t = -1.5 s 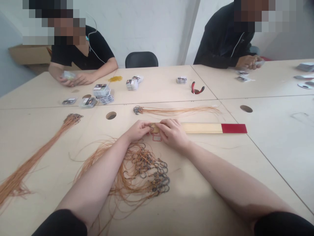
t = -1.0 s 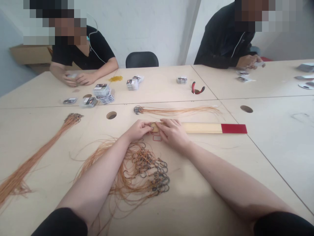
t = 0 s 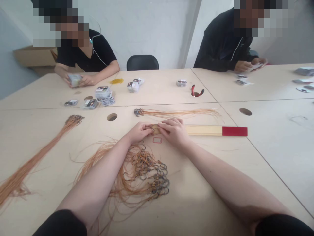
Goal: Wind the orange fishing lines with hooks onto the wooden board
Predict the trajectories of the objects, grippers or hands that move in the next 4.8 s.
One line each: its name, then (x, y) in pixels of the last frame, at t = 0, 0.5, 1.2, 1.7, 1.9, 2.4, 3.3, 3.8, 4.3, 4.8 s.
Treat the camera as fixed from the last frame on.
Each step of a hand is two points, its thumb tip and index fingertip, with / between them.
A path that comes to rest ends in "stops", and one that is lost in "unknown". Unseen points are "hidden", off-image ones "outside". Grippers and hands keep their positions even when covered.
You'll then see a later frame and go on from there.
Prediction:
wooden board with red end: (199, 130) (199, 130) (200, 130) (201, 131) (202, 131) (202, 131) (197, 129) (196, 128) (203, 132) (237, 128)
left hand: (155, 132)/(159, 130) (155, 131)/(158, 130) (153, 127)/(157, 126) (154, 126)/(157, 123) (154, 126)/(157, 123) (153, 128)/(157, 126) (154, 131)/(151, 133) (152, 129)/(150, 131) (152, 129)/(152, 131) (152, 124)/(154, 131)
right hand: (160, 127)/(158, 126) (161, 124)/(164, 130) (161, 126)/(165, 129) (161, 128)/(165, 129) (161, 128)/(165, 129) (161, 128)/(165, 129) (163, 130)/(159, 128) (160, 133)/(157, 125) (161, 133)/(159, 128) (176, 130)/(180, 132)

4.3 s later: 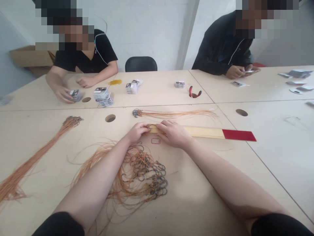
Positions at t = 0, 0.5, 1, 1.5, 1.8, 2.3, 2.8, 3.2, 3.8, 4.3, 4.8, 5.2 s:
wooden board with red end: (200, 132) (233, 128) (234, 128) (226, 124) (216, 132) (215, 129) (201, 135) (195, 133) stops
left hand: (151, 130)/(151, 132) (150, 125)/(152, 132) (151, 127)/(152, 132) (152, 129)/(152, 133) (152, 129)/(152, 133) (151, 127)/(152, 130) (154, 132)/(153, 125) (151, 136)/(156, 130) (149, 135)/(156, 131) (149, 134)/(155, 128) (149, 133)/(154, 129) (150, 133)/(153, 130)
right hand: (159, 134)/(158, 129) (175, 131)/(178, 133) (179, 129)/(179, 131) (192, 132)/(185, 130) (211, 144)/(197, 139) (168, 137)/(169, 135) (159, 135)/(158, 131) (158, 138)/(155, 130) stops

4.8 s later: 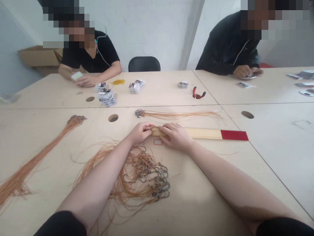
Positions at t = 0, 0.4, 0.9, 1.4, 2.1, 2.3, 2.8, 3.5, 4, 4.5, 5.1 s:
right hand: (162, 137)/(158, 129) (161, 138)/(158, 130) (161, 138)/(158, 129) (161, 138)/(158, 130) (161, 138)/(158, 129) (161, 138)/(158, 130) (161, 138)/(158, 130) (162, 133)/(160, 133) (165, 132)/(161, 131) (165, 132)/(163, 128) (164, 133)/(165, 136)

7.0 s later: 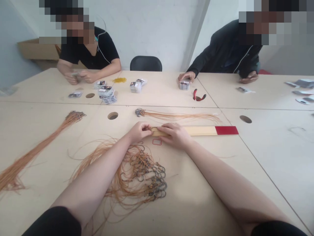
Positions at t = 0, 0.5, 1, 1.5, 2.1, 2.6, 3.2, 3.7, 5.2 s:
orange fishing line with hook: hidden (156, 129) (157, 130) (156, 128) (159, 125) (158, 126) (158, 125) (158, 125) (170, 117)
left hand: (153, 133)/(149, 134) (153, 133)/(156, 129) (152, 133)/(156, 129) (152, 133)/(156, 128) (152, 130)/(155, 124) (155, 130)/(156, 124) (154, 129)/(155, 124) (155, 129)/(156, 124) (141, 119)/(142, 116)
right hand: (161, 137)/(158, 129) (159, 139)/(156, 131) (160, 138)/(158, 137) (162, 136)/(156, 135) (166, 134)/(160, 129) (165, 135)/(158, 130) (165, 133)/(159, 131) (165, 134)/(158, 130) (196, 117)/(193, 118)

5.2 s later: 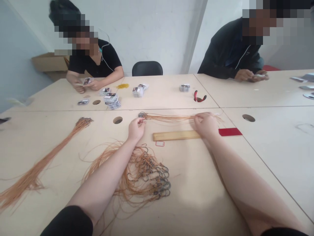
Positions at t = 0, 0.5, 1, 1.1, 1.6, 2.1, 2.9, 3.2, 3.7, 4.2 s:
left hand: (145, 122)/(145, 119) (144, 121)/(143, 119) (144, 124)/(143, 121) (146, 125)/(145, 124) (150, 125)/(145, 121) (150, 125)/(145, 122) (148, 127)/(145, 123) (148, 127)/(145, 123) (146, 125)/(145, 121) (154, 130)/(157, 130)
right hand: (197, 118)/(194, 119) (209, 117)/(208, 119) (207, 118)/(206, 119) (207, 118)/(206, 119) (207, 118)/(205, 121) (207, 118)/(205, 120) (215, 114)/(213, 109) (214, 115)/(212, 109) (187, 121)/(184, 117) (163, 153)/(156, 149)

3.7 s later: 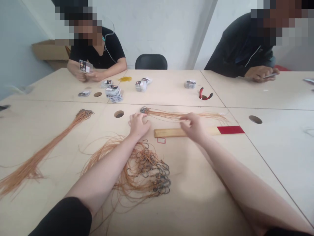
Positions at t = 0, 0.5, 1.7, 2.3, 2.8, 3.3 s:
orange fishing line with hook: hidden hidden (153, 140) (153, 139) (161, 135) (164, 136)
left hand: (147, 121)/(147, 117) (156, 126)/(158, 126) (153, 127)/(154, 125) (151, 140)/(151, 142) (161, 136)/(160, 140) (164, 139)/(163, 141)
right hand: (191, 119)/(188, 115) (164, 150)/(156, 146) (157, 148)/(154, 143) (159, 146)/(154, 142) (163, 136)/(161, 132) (168, 132)/(167, 131)

